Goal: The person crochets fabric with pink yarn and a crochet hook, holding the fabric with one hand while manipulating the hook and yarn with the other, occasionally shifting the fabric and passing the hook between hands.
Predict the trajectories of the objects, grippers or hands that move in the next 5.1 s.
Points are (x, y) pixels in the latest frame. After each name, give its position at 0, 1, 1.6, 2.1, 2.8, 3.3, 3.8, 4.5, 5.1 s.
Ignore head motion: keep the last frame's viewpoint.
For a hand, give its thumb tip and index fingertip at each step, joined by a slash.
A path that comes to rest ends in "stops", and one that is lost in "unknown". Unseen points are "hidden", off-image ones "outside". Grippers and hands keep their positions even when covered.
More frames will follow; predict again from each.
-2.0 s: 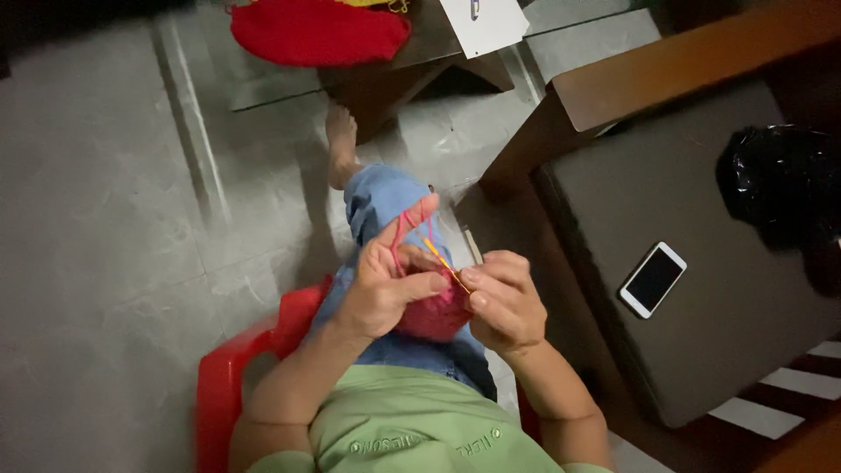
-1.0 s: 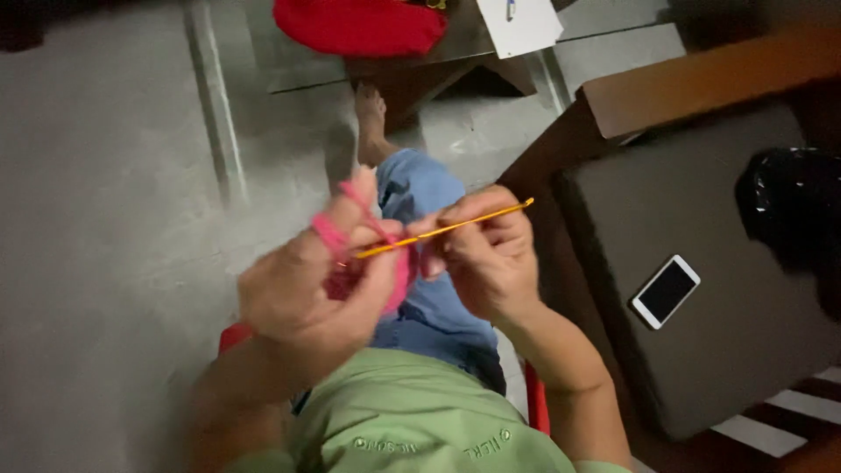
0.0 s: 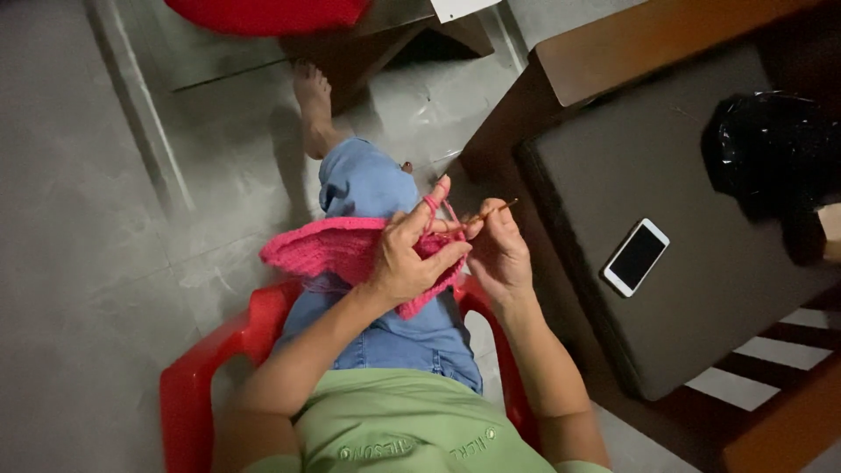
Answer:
pink crocheted fabric with its yarn: (357, 255) (364, 272) (363, 277) (362, 279) (381, 297) (392, 293) (416, 277) (396, 293) (409, 306)
gold crochet hook: (476, 218) (489, 228) (503, 238) (474, 286) (507, 292) (474, 255) (488, 223) (473, 283) (494, 252)
left hand: (470, 247)/(450, 178) (458, 274)/(442, 203) (432, 270)/(443, 220) (426, 262)/(428, 212) (428, 267)/(435, 215) (454, 272)/(450, 219) (385, 248)/(395, 261) (446, 253)/(390, 185) (450, 280)/(427, 194)
right hand: (493, 212)/(486, 213) (504, 222)/(496, 221) (502, 235)/(500, 237) (456, 286)/(445, 268) (498, 291)/(491, 287) (466, 249)/(467, 255) (491, 217)/(487, 218) (454, 278)/(455, 275) (499, 249)/(496, 249)

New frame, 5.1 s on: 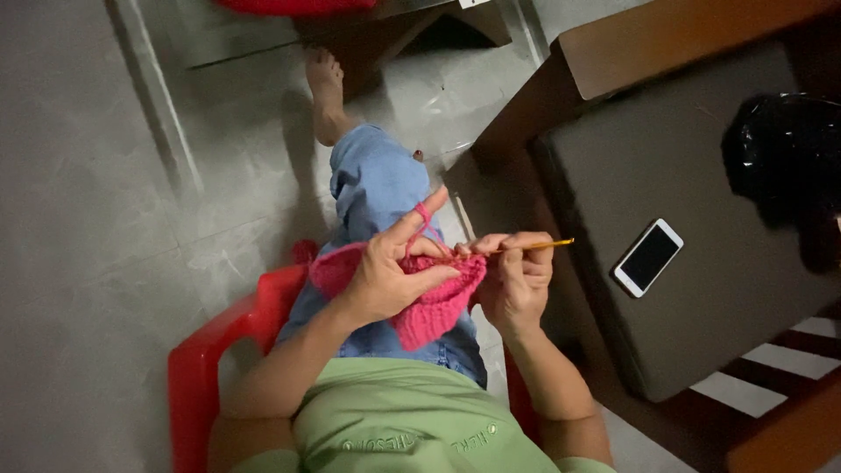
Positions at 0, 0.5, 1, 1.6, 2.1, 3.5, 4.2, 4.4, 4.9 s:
pink crocheted fabric with its yarn: (418, 302) (411, 306) (411, 301) (415, 316) (413, 307) (413, 315) (414, 320) (426, 314) (386, 317)
gold crochet hook: (506, 250) (521, 259) (491, 287) (501, 307) (532, 273) (496, 275) (516, 273) (494, 280) (512, 303)
left hand: (460, 277)/(440, 188) (442, 274)/(452, 204) (435, 262)/(448, 206) (439, 291)/(431, 203) (439, 281)/(460, 225) (458, 276)/(412, 168) (460, 282)/(451, 187) (464, 281)/(438, 194) (435, 295)/(447, 206)
right hand: (511, 247)/(507, 247) (517, 257)/(514, 260) (463, 293)/(472, 278) (509, 334)/(469, 284) (532, 271)/(533, 268) (491, 285)/(493, 273) (518, 272)/(523, 270) (483, 285)/(494, 281) (489, 304)/(493, 297)

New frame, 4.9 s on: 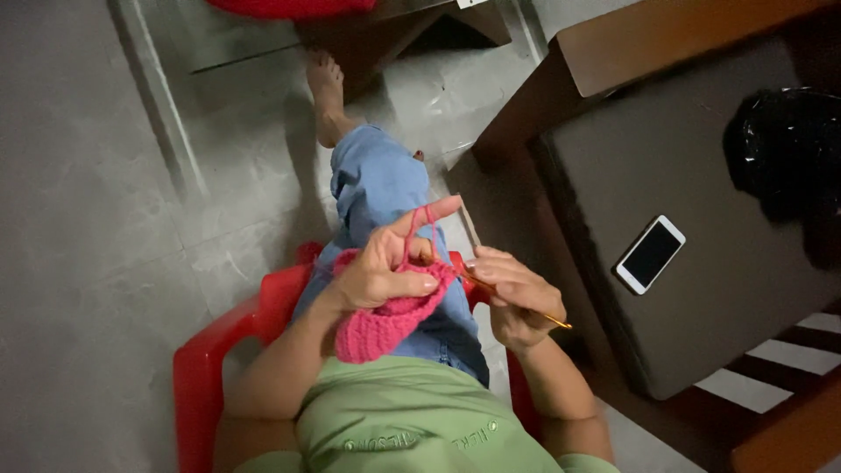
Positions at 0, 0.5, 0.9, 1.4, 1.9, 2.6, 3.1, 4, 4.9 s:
pink crocheted fabric with its yarn: (388, 315) (369, 320) (379, 323) (426, 305) (367, 261) (392, 245) (391, 249) (405, 246) (404, 261)
gold crochet hook: (513, 300) (520, 274) (535, 276) (492, 254) (482, 190) (490, 162) (487, 166) (495, 163) (486, 171)
left hand: (436, 293)/(448, 204) (423, 305)/(472, 258) (446, 313)/(481, 248) (475, 261)/(459, 194) (438, 233)/(426, 222) (465, 186)/(445, 194) (463, 188)/(445, 197) (469, 190)/(457, 189) (455, 193)/(443, 207)
right hand: (490, 301)/(494, 294) (528, 271)/(531, 265) (537, 274)/(545, 271) (485, 252)/(495, 253) (423, 277)/(461, 208) (471, 239)/(478, 213) (517, 216)/(522, 207) (572, 253)/(571, 247) (567, 246)/(556, 233)

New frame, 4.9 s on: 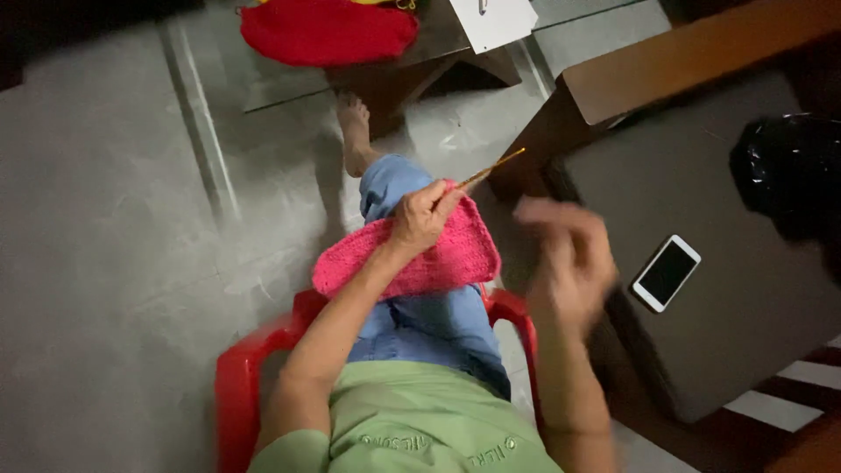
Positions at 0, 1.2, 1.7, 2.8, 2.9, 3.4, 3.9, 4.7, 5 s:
pink crocheted fabric with its yarn: (414, 255) (413, 275) (410, 294) (403, 285) (403, 286) (374, 272) (396, 292) (398, 291) (409, 295)
gold crochet hook: (486, 172) (484, 210) (468, 264) (485, 229) (484, 234) (477, 257) (452, 286) (495, 238) (474, 244)
left hand: (459, 192)/(449, 206) (345, 213)/(362, 196) (443, 268)/(418, 199) (412, 269)/(415, 209) (410, 270)/(412, 212) (407, 259)/(414, 209) (413, 250)/(383, 184) (407, 257)/(409, 216) (426, 267)/(422, 214)
right hand: (552, 220)/(543, 211) (468, 210)/(460, 213) (455, 253)/(449, 245) (461, 236)/(458, 240) (456, 240)/(456, 243) (439, 252)/(434, 255) (425, 265)/(426, 262) (478, 239)/(477, 243) (452, 240)/(456, 242)

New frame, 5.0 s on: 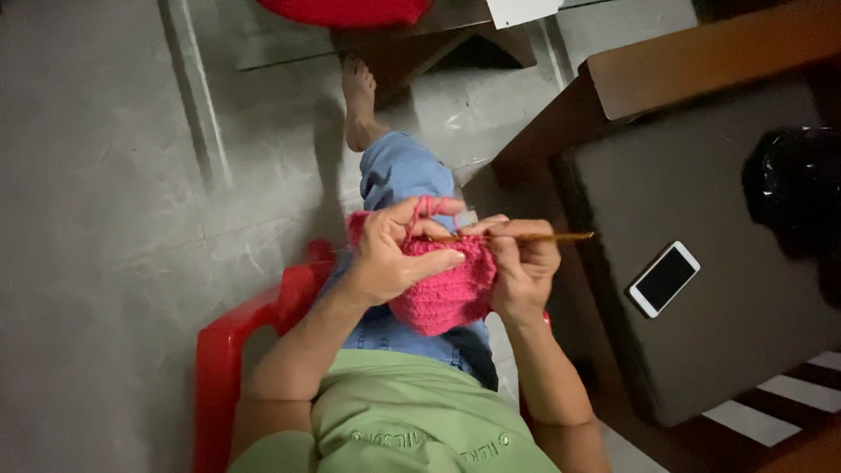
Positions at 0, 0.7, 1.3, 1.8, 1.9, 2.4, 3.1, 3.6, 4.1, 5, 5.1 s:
pink crocheted fabric with its yarn: (439, 286) (449, 285) (434, 303) (434, 303) (441, 303) (441, 293) (439, 294) (408, 313) (435, 287) (449, 281) (450, 282)
gold crochet hook: (513, 238) (522, 252) (543, 254) (543, 238) (528, 247) (494, 271) (527, 235) (546, 237) (529, 228) stops
left hand: (461, 258)/(461, 201) (470, 245)/(422, 156) (465, 279)/(458, 178) (461, 272)/(462, 189) (466, 272)/(462, 184) (467, 249)/(451, 174) (472, 256)/(466, 184) (441, 276)/(465, 234) (464, 250)/(464, 191) (428, 196)/(397, 208) (417, 208)/(402, 245)
right hand: (488, 231)/(493, 234) (494, 241)/(503, 234) (528, 252)/(524, 252) (532, 241)/(527, 240) (496, 241)/(504, 246) (473, 250)/(476, 253) (509, 234)/(514, 230) (523, 238)/(530, 237) (520, 225)/(522, 222) (531, 228)/(528, 231) (530, 226)/(526, 229)

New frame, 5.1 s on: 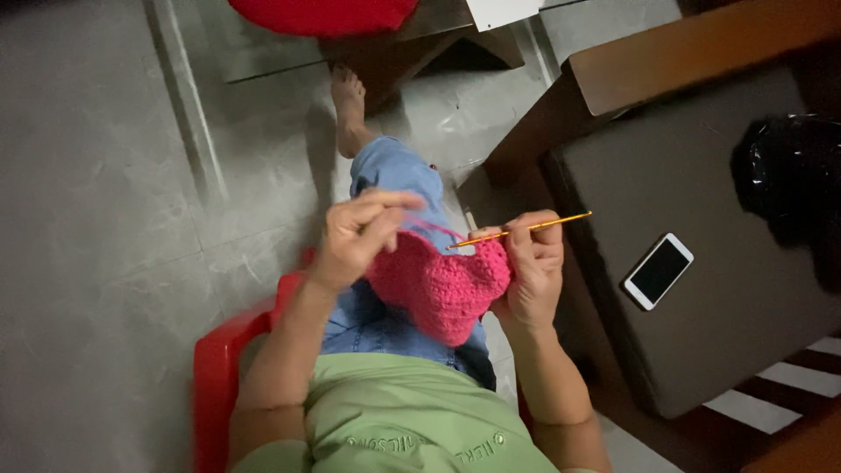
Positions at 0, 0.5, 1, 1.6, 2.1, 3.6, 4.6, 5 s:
pink crocheted fabric with its yarn: (440, 284) (437, 299) (393, 333) (433, 298) (433, 297) (421, 304) (443, 292) (435, 306)
gold crochet hook: (520, 230) (521, 234) (527, 243) (501, 249) (511, 266) (467, 276) (529, 234) (517, 264)
left hand: (403, 212)/(390, 250) (458, 261)/(395, 163) (436, 299)/(465, 197) (451, 248)/(392, 164) (462, 277)/(431, 179) (444, 264)/(424, 178) (424, 260)/(416, 262) (469, 271)/(392, 158)
right hand: (516, 225)/(513, 229) (502, 230)/(506, 232) (513, 244)/(515, 241) (478, 243)/(478, 243) (481, 254)/(486, 258) (441, 270)/(448, 270) (514, 233)/(520, 234) (484, 255)/(494, 253)

